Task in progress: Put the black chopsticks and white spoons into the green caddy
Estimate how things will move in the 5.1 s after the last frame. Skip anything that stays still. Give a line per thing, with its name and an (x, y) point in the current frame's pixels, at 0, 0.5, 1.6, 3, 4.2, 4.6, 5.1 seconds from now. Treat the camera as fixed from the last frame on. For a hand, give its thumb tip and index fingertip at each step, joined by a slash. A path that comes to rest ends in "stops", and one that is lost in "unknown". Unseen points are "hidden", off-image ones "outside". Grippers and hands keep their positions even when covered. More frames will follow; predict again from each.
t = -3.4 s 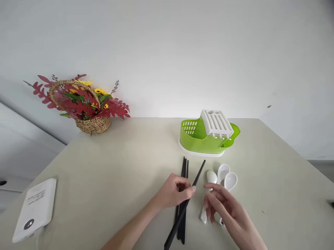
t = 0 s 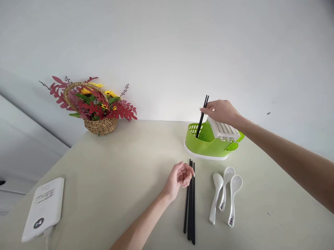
pair of black chopsticks: (201, 118) (204, 120) (209, 121) stops
left hand: (184, 162)/(192, 175) (190, 164)/(196, 178) (187, 162)/(182, 174) (188, 162)/(183, 175) (193, 164)/(198, 177) (191, 172)/(193, 182) (192, 173)/(195, 180)
right hand: (202, 109)/(205, 115) (204, 113)/(208, 117) (207, 183)/(205, 191) (195, 190)/(200, 194) (195, 198)/(202, 206) (193, 214)/(203, 220) (193, 218)/(202, 224)

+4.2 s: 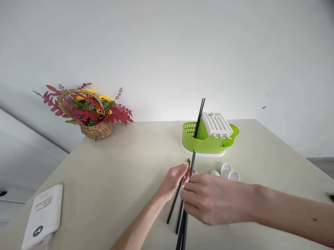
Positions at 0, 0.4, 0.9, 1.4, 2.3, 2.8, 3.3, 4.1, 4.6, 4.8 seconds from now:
pair of black chopsticks: (187, 199) (186, 203) (187, 204) (184, 198) (191, 168) (194, 166) (195, 163) (197, 137) (198, 121) (197, 121)
left hand: (188, 163)/(194, 176) (186, 171)/(189, 181) (187, 173)/(192, 179) (180, 164)/(184, 169) (186, 177)/(186, 187) (187, 178)/(197, 181) (191, 177)/(199, 177) (172, 156)/(178, 157) (175, 160)/(177, 162) (175, 160)/(177, 162)
right hand: (191, 198)/(198, 205) (189, 214)/(200, 219) (190, 217)/(199, 223) (188, 173)/(183, 177) (191, 134)/(214, 144) (198, 130)/(221, 143) (199, 130)/(210, 140) unknown

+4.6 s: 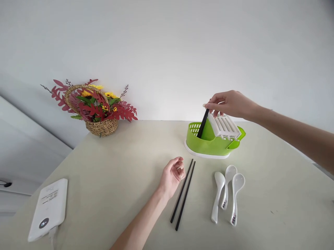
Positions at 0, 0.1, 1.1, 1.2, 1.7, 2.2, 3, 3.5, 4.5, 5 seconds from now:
pair of black chopsticks: (184, 192) (184, 192) (184, 192) (184, 192) (184, 192) (185, 193) (188, 195) (200, 186) (203, 181) (204, 179)
left hand: (180, 159)/(182, 161) (180, 160)/(182, 161) (179, 159)/(180, 162) (179, 159)/(179, 162) (178, 159)/(179, 161) (178, 158)/(179, 161) (182, 159)/(183, 164) (199, 171)/(211, 181) (195, 171)/(198, 184) (194, 170)/(195, 185)
right hand: (203, 107)/(210, 111) (202, 108)/(208, 112) (199, 146)/(204, 150) (198, 157)/(206, 161) (204, 169)/(195, 172) (202, 167)/(198, 170) (200, 170)/(202, 172) (207, 170)/(209, 174) (203, 162)/(203, 158) (203, 156)/(205, 157)

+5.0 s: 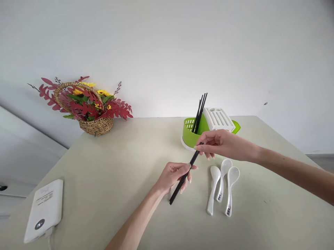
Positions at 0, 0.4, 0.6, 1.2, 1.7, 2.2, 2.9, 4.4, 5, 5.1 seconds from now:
pair of black chopsticks: (186, 174) (191, 158) (193, 158) (199, 158) (202, 161) (203, 162) hidden (194, 115) stops
left hand: (188, 166)/(190, 180) (189, 162)/(197, 162) (191, 164)/(198, 163) (197, 170)/(201, 168) (199, 173)/(201, 173) (200, 176)/(202, 174) (191, 166)/(185, 153) (191, 164)/(190, 169) (193, 170)/(192, 176) (194, 171)/(192, 177)
right hand: (195, 151)/(199, 153) (200, 141)/(206, 144) (203, 139)/(209, 144) (203, 142)/(210, 147) (207, 150)/(210, 155) (210, 151)/(215, 156) unknown

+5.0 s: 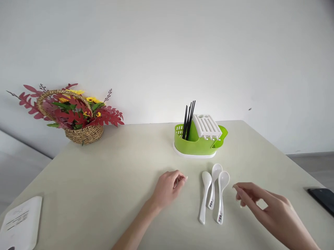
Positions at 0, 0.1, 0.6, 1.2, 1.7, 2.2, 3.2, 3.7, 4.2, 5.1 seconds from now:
white soup spoon: (205, 195) (205, 195) (205, 195) (202, 192) (192, 176) (181, 122) (178, 125) (179, 126) (177, 124) (173, 121)
left hand: (185, 178)/(184, 184) (186, 179)/(185, 185) (196, 177)/(192, 176) (203, 187)/(201, 175) (194, 170)/(192, 164) (184, 119)/(180, 121) (180, 127)/(181, 127) (176, 127)/(179, 123) unknown
right hand: (238, 193)/(236, 192) (240, 196)/(240, 198) (241, 198)/(237, 204) (242, 196)/(239, 205) (241, 197)/(237, 205) stops

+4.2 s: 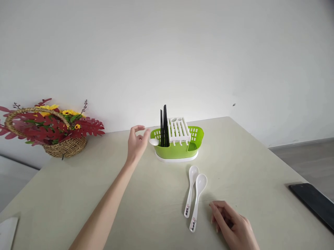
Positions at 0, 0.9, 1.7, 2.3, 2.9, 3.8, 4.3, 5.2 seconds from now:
white soup spoon: (197, 201) (197, 201) (197, 201) (197, 201) (197, 201) (197, 201) (197, 222) (130, 123)

